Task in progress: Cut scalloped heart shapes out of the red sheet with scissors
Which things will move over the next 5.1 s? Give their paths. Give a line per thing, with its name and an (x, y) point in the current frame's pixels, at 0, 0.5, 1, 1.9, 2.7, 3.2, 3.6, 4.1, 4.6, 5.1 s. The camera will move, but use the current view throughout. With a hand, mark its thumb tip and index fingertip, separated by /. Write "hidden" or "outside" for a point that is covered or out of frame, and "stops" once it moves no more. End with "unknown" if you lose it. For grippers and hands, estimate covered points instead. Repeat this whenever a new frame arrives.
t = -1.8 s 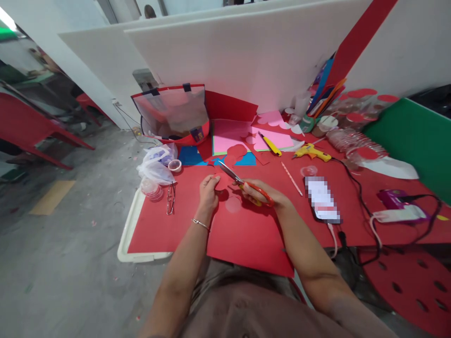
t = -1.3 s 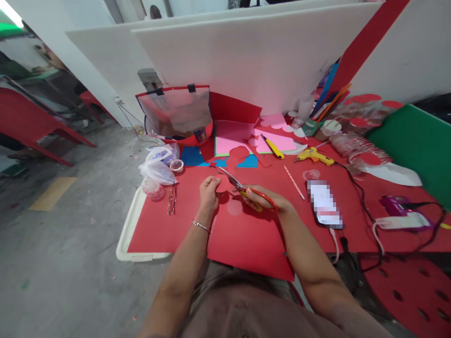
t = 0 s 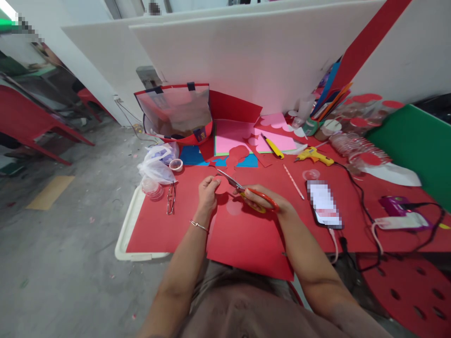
scissors with red and yellow handles: (241, 189) (242, 184) (249, 173) (243, 187) (242, 187) (245, 181) (250, 171) stops
small red paper cutout: (223, 186) (223, 186) (234, 187) (226, 186) (225, 185) (227, 186) (236, 183) (236, 188) stops
left hand: (220, 180)/(217, 185) (221, 179)/(218, 183) (232, 181)/(229, 186) (222, 179)/(219, 183) (222, 179)/(218, 183) (225, 179)/(222, 184) (240, 187)/(237, 178) (242, 192)/(241, 180) (239, 186)/(235, 178) (238, 184)/(234, 184)
right hand: (243, 190)/(235, 196) (242, 187)/(236, 189) (243, 180)/(241, 176) (244, 189)/(235, 193) (243, 190)/(235, 194) (241, 187)/(237, 183) (240, 186)/(240, 173) stops

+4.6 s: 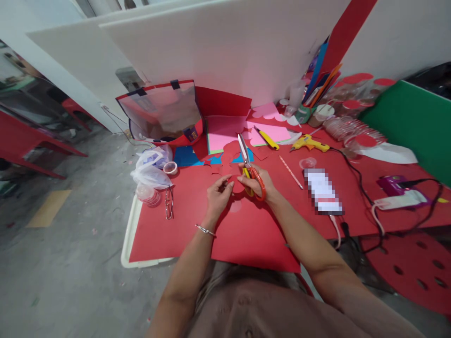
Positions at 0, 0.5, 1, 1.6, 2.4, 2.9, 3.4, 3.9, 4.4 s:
scissors with red and yellow handles: (248, 165) (246, 167) (239, 181) (239, 185) (240, 186) (240, 186) (240, 175) (244, 169) (243, 169)
small red paper cutout: (236, 185) (234, 185) (225, 187) (221, 186) (222, 187) (221, 187) (228, 187) (235, 184) (236, 186)
left hand: (235, 183)/(231, 175) (234, 181)/(231, 182) (224, 179)/(221, 184) (218, 179)/(215, 184) (219, 179)/(216, 185) (219, 180)/(216, 186) (228, 181)/(225, 187) (238, 183)/(234, 175) (236, 183)/(232, 177)
right hand: (238, 179)/(239, 167) (236, 181)/(237, 169) (240, 184)/(236, 188) (242, 187)/(233, 192) (243, 189)/(238, 196) (242, 188)/(237, 195) (236, 186)/(234, 180) (236, 183)/(236, 171) (237, 182)/(236, 171)

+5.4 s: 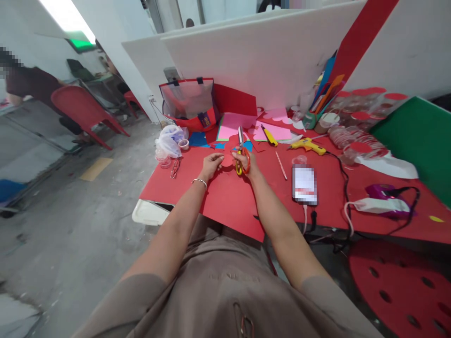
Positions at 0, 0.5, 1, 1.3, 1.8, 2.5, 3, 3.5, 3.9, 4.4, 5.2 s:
scissors with red and yellow handles: (241, 150) (238, 150) (236, 149) (240, 147) (239, 147) (237, 148) (238, 148) (234, 147) (230, 151) (227, 155) (227, 156)
small red paper cutout: (228, 161) (226, 161) (226, 160) (228, 158) (228, 158) (225, 159) (226, 157) (222, 156) (217, 155) stops
left hand: (226, 157)/(223, 156) (224, 157)/(223, 156) (223, 154)/(224, 155) (227, 152)/(229, 152) (227, 152)/(227, 152) (225, 153)/(223, 153) (224, 152)/(224, 158) (221, 151)/(221, 157) (217, 150)/(216, 152) stops

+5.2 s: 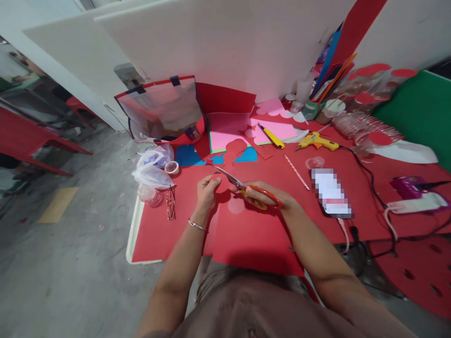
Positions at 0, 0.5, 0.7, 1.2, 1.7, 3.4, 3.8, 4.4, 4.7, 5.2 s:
scissors with red and yellow handles: (242, 187) (240, 187) (241, 187) (243, 189) (242, 189) (247, 174) (246, 173) (246, 172) (247, 173) (243, 184)
small red paper cutout: (222, 185) (221, 185) (221, 185) (221, 187) (220, 187) (238, 190) (237, 188) (235, 187) (230, 186) (225, 184)
left hand: (221, 178)/(220, 181) (220, 178)/(220, 180) (220, 178)/(220, 180) (220, 180)/(220, 181) (220, 180)/(220, 182) (235, 184)/(237, 179) (234, 182)/(233, 179) (232, 180)/(232, 184) (227, 178)/(227, 179) (222, 177)/(220, 179)
right hand: (244, 187)/(234, 192) (242, 188)/(234, 194) (243, 187)/(235, 193) (248, 190)/(236, 196) (245, 190)/(235, 195) (239, 184)/(238, 172) (238, 184)/(238, 172) (236, 184)/(237, 172) (243, 178)/(239, 174) (246, 193)/(236, 191)

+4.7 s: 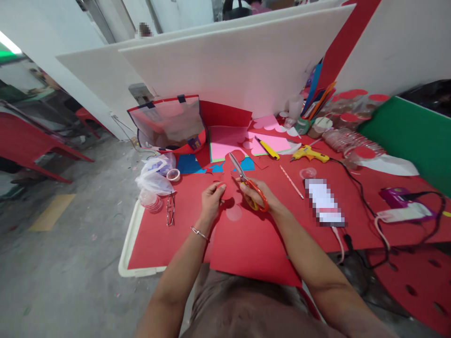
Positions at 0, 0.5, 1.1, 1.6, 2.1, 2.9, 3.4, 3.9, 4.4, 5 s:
scissors with red and yellow handles: (245, 180) (240, 191) (240, 184) (248, 179) (247, 178) (247, 182) (243, 193) stops
small red paper cutout: (228, 192) (224, 191) (227, 191) (237, 197) (236, 196) (231, 194) (226, 195) stops
left hand: (226, 185)/(225, 186) (221, 183)/(219, 186) (226, 185)/(225, 182) (237, 192)/(235, 188) (237, 191)/(233, 188) (229, 187)/(227, 189) (226, 187)/(225, 189) stops
right hand: (240, 185)/(237, 182) (243, 198)/(234, 197) (237, 192)/(236, 187) (239, 191)/(238, 179) (238, 190)/(238, 179) (243, 187)/(238, 182) (245, 200)/(240, 204) (243, 200)/(242, 207) stops

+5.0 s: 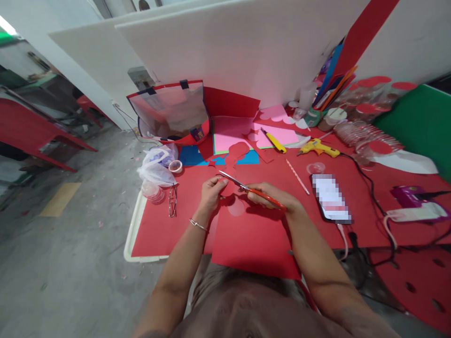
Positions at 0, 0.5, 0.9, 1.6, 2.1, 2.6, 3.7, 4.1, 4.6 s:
scissors with red and yellow handles: (245, 188) (245, 188) (245, 189) (244, 189) (246, 185) (250, 174) (247, 175) (255, 169) (255, 173)
small red paper cutout: (228, 188) (228, 188) (227, 188) (227, 190) (226, 189) (238, 192) (236, 190) (242, 189) (244, 189)
left hand: (229, 180)/(227, 185) (228, 180)/(226, 185) (228, 181)/(225, 185) (228, 182)/(224, 187) (229, 183)/(226, 186) (241, 186)/(239, 181) (238, 183)/(236, 181) (243, 186)/(238, 178) (244, 188)/(240, 178)
right hand: (246, 197)/(243, 199) (249, 201)/(244, 199) (247, 199)/(243, 199) (250, 201)/(244, 201) (246, 194)/(240, 191) (242, 188)/(240, 175) (241, 189)/(239, 177) (245, 181)/(245, 170) (244, 181)/(245, 171)

